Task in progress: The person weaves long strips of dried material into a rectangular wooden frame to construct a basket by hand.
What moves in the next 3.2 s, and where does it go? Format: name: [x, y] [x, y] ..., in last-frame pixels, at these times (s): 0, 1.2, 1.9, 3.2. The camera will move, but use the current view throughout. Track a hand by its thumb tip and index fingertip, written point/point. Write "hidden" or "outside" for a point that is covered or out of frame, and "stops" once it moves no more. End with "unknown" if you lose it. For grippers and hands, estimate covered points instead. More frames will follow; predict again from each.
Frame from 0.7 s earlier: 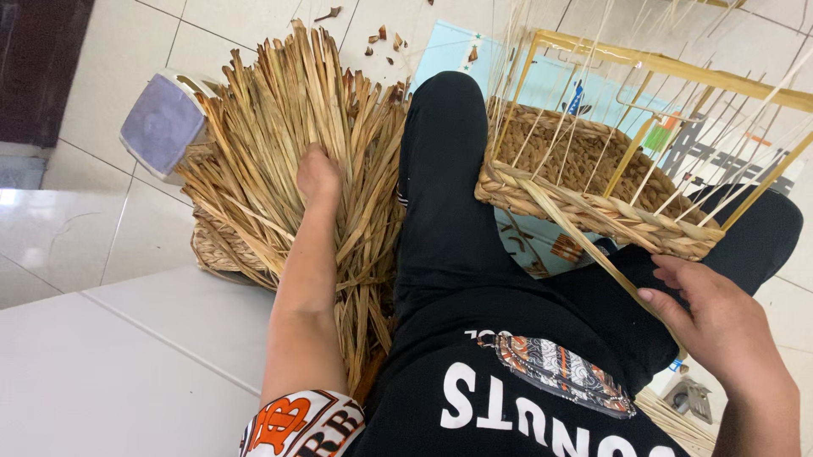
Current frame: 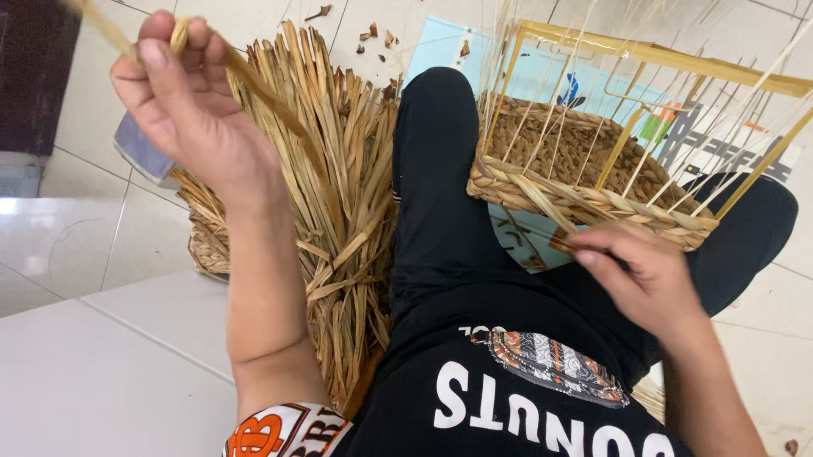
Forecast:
long dried fiber strip: [235, 66] [599, 236] [651, 251] [594, 216]
partly woven rectangular basket frame: [607, 142] [607, 142] [621, 152] [620, 152]
left hand: [154, 45]/[166, 44] [550, 214]/[538, 214] [528, 178]/[525, 176] [536, 199]/[544, 190]
right hand: [580, 256]/[574, 238] [624, 254]/[651, 242] [561, 217]/[568, 212] [611, 229]/[606, 219]

